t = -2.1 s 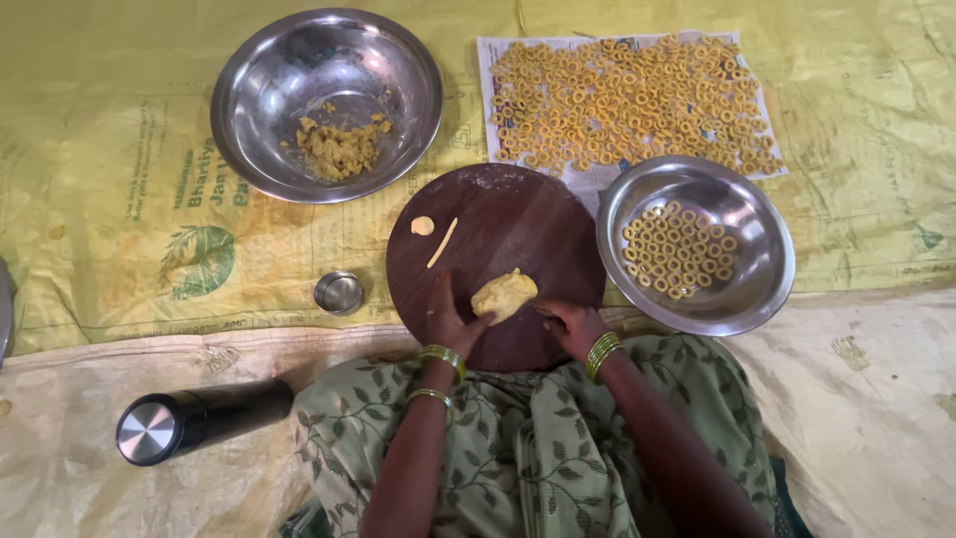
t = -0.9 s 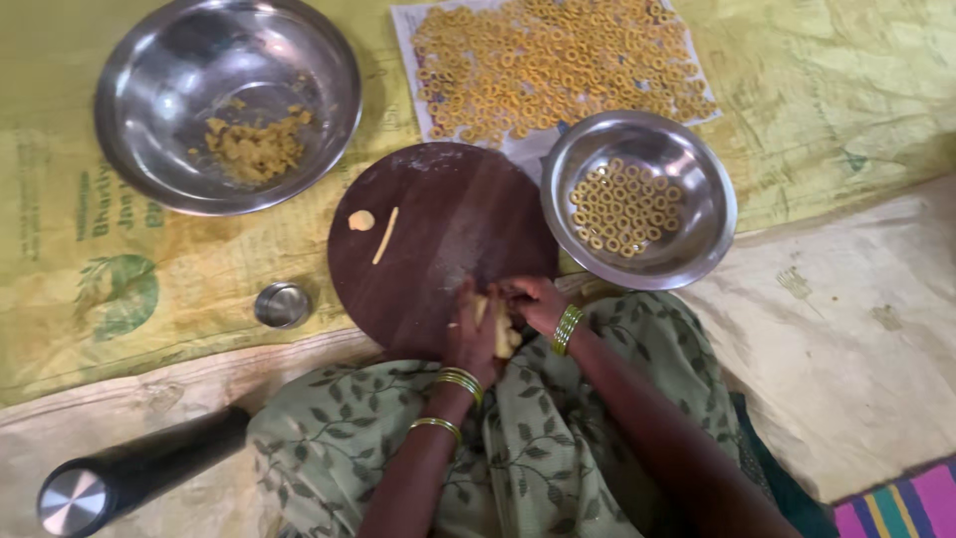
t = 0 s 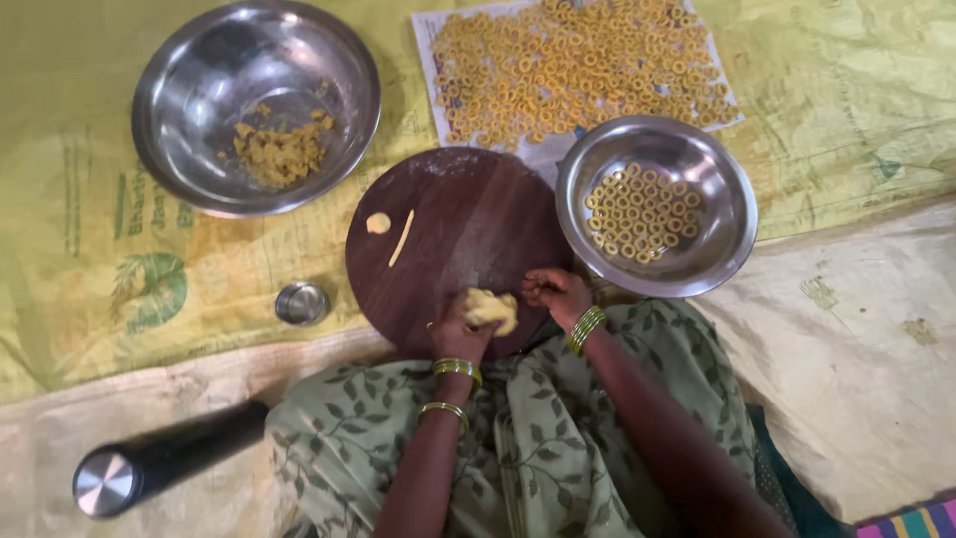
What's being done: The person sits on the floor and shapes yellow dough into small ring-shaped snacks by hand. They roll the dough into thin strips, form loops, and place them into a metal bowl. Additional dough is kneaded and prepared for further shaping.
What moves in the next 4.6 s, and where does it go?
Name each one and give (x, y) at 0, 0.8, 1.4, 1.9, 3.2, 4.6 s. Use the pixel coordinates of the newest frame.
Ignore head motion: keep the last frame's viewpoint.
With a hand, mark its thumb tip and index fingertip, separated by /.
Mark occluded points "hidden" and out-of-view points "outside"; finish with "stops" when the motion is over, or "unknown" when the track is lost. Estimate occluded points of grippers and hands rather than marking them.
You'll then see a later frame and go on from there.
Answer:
large lump of yellow dough: (490, 311) (485, 328) (486, 330) (486, 319) stops
left hand: (504, 323)/(469, 291) (458, 314)/(439, 295) (476, 329)/(473, 299) (486, 327)/(469, 297) (485, 331)/(476, 313) (481, 326)/(474, 311)
right hand: (536, 295)/(530, 277) (496, 350)/(480, 296) (488, 346)/(482, 295) (506, 329)/(490, 285) (512, 318)/(495, 295) (504, 322)/(498, 300)

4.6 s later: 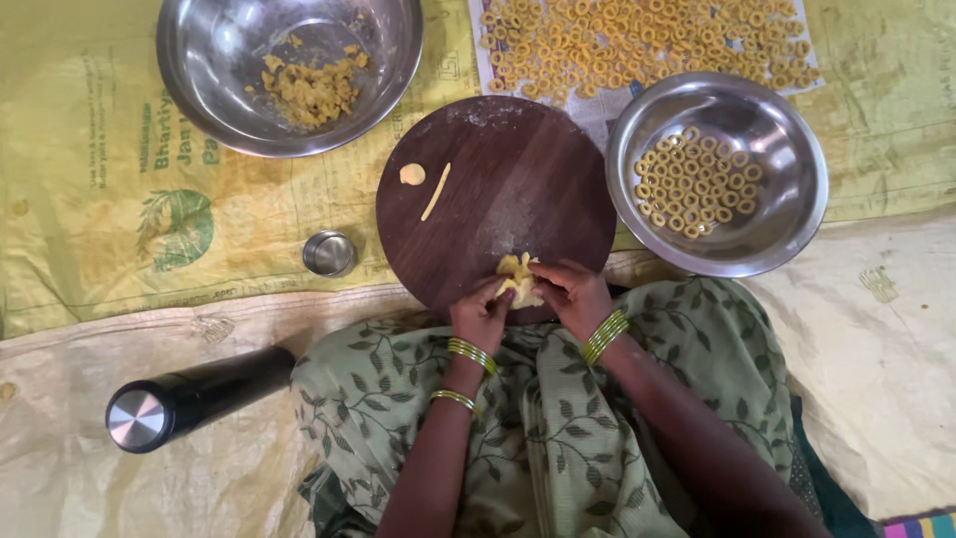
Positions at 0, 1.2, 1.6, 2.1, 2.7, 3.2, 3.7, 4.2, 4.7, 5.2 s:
large lump of yellow dough: (518, 281) (525, 288) (524, 276) (525, 277) (525, 277) (521, 284) (503, 232) (519, 264) (516, 268) (517, 254)
left hand: (511, 290)/(505, 274) (521, 285)/(506, 265) (509, 267)/(501, 254) (508, 308)/(501, 256) (504, 267)/(510, 253) (503, 298)/(510, 255) (476, 271)/(498, 224) (484, 290)/(482, 242) (522, 295)/(504, 246) (514, 230)/(501, 231)
right hand: (536, 287)/(532, 264) (529, 286)/(521, 262) (529, 266)/(514, 247) (535, 307)/(517, 268) (538, 263)/(528, 252) (534, 278)/(522, 257) (537, 249)/(510, 220) (555, 268)/(549, 229) (536, 286)/(523, 250) (517, 253)/(527, 233)

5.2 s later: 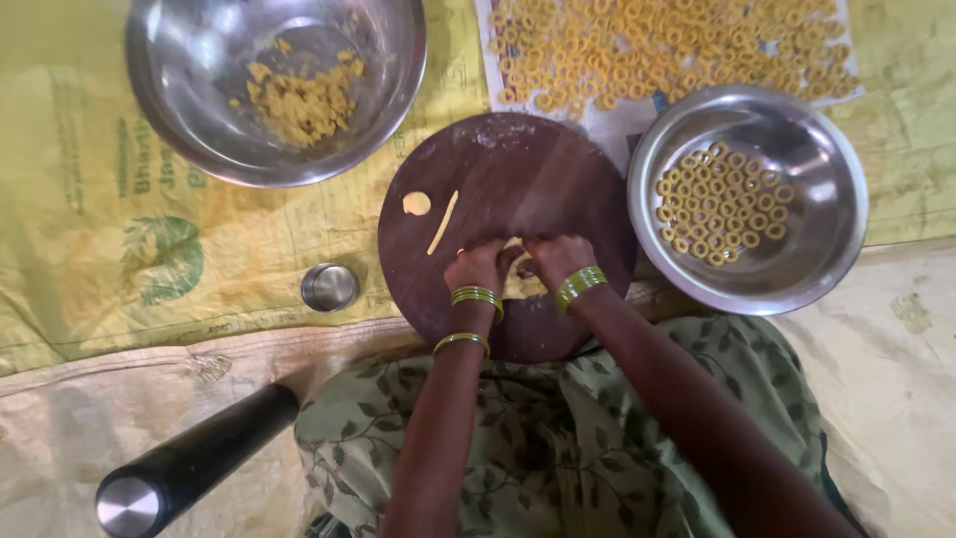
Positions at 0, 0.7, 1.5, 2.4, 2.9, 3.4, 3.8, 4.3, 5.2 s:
large lump of yellow dough: (521, 272) (516, 278) (505, 251) (519, 282) (536, 280) (541, 268) (541, 267) (537, 280) (532, 270)
left hand: (519, 248)/(504, 247) (513, 301)/(505, 252) (501, 259)/(489, 237) (501, 291)/(479, 259) (568, 343)/(521, 268) (570, 324)/(527, 234) (567, 326)/(525, 240) (555, 333)/(521, 255) (554, 322)/(523, 254)
right hand: (521, 272)/(532, 250) (537, 316)/(535, 261) (523, 268)/(524, 237) (541, 296)/(546, 257) (547, 295)/(545, 256) (561, 292)/(559, 248) (584, 265)/(583, 233) (365, 309)/(346, 284) (367, 204)/(362, 238)

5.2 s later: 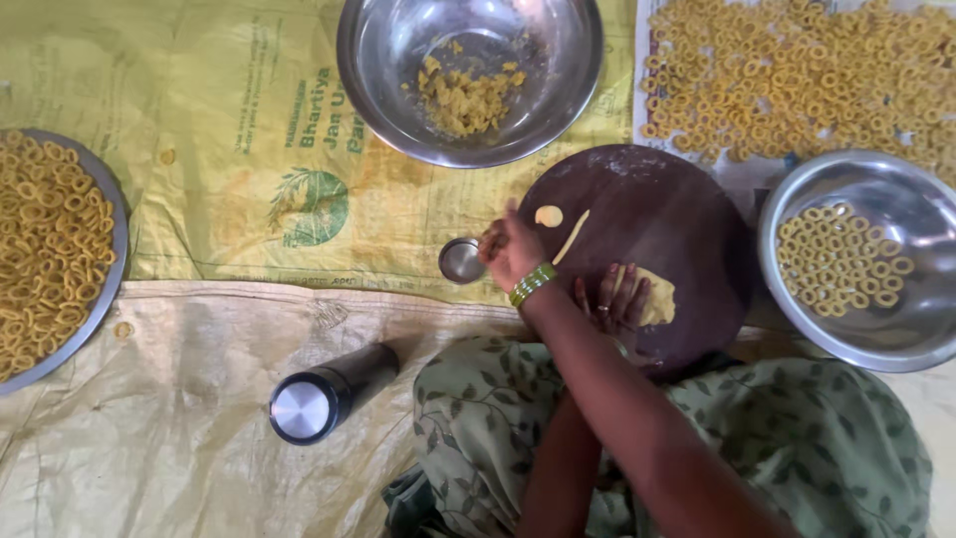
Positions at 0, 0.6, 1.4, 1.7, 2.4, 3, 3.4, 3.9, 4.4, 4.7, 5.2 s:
large lump of yellow dough: (647, 296) (606, 289) (628, 288) (633, 298) (604, 269) (633, 274) (644, 263) (640, 289) (643, 310) (624, 306) (624, 291)
left hand: (657, 350)/(643, 278) (647, 362)/(627, 288) (552, 289)/(542, 270) (559, 287)/(550, 269) (563, 290)/(563, 278) (561, 288)/(562, 275) (557, 289)/(560, 276) (562, 291)/(564, 277) (604, 323)/(603, 301) (599, 309)/(585, 292) (572, 299)/(561, 288)
right hand: (506, 204)/(494, 233) (722, 262)/(656, 261) (598, 339)/(610, 287) (637, 364)/(643, 317) (611, 276)/(610, 259) (634, 349)/(623, 318) (609, 291)/(593, 267) (619, 329)/(607, 304) (680, 310)/(694, 284) (630, 335)/(657, 289) (605, 311)/(603, 284)

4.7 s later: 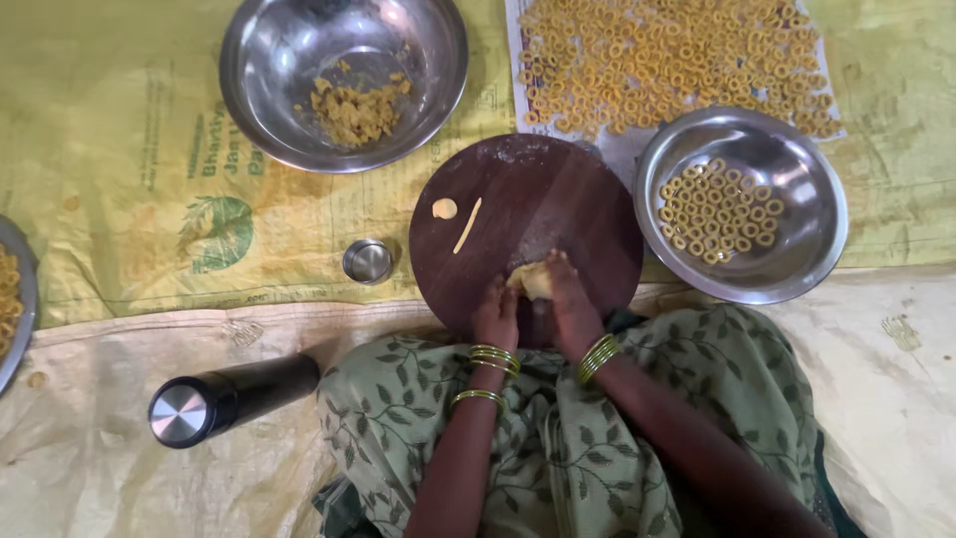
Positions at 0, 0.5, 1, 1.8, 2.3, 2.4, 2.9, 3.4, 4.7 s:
large lump of yellow dough: (533, 279) (531, 266) (548, 276) (534, 279) (524, 282) (524, 277) (523, 274) (550, 259) (519, 239)
left hand: (512, 286)/(502, 274) (490, 282)/(485, 276) (489, 284)/(489, 277) (488, 285)/(491, 279) (474, 285)/(484, 280) (474, 283)/(485, 281) (481, 287)/(489, 287) (479, 290)/(489, 289) (470, 284)/(484, 278)
right hand: (541, 305)/(555, 257) (518, 287)/(512, 262) (550, 291)/(551, 260) (547, 293)/(540, 273) (526, 302)/(519, 266) (528, 288)/(521, 257) (524, 293)/(524, 265) (547, 308)/(539, 277) (505, 272)/(515, 230)

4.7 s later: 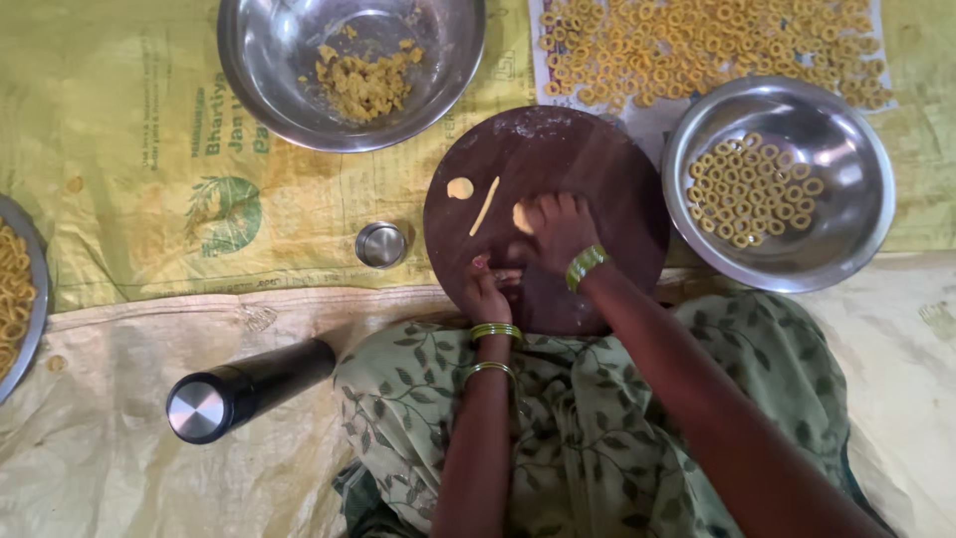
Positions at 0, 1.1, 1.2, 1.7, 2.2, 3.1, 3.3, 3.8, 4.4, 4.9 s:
large lump of yellow dough: (529, 217) (559, 275) (562, 274) (556, 272) (554, 267) (567, 287) (561, 280) (560, 280) (555, 288) (546, 268)
left hand: (476, 262)/(491, 255) (558, 303)/(538, 263) (562, 307)/(543, 260) (570, 300)/(536, 258) (571, 301)/(541, 270) (572, 309)/(533, 267) (570, 307)/(537, 268) (574, 307)/(524, 266) (559, 319)/(534, 276) (539, 330)/(510, 283)
right hand: (513, 252)/(525, 207) (573, 269)/(581, 240) (567, 264)/(573, 235) (553, 240)/(554, 231) (549, 258)/(556, 230) (593, 301)/(585, 283) (567, 268)/(570, 247) (554, 272)/(557, 253) (561, 310)/(555, 260) (548, 273)/(553, 253)

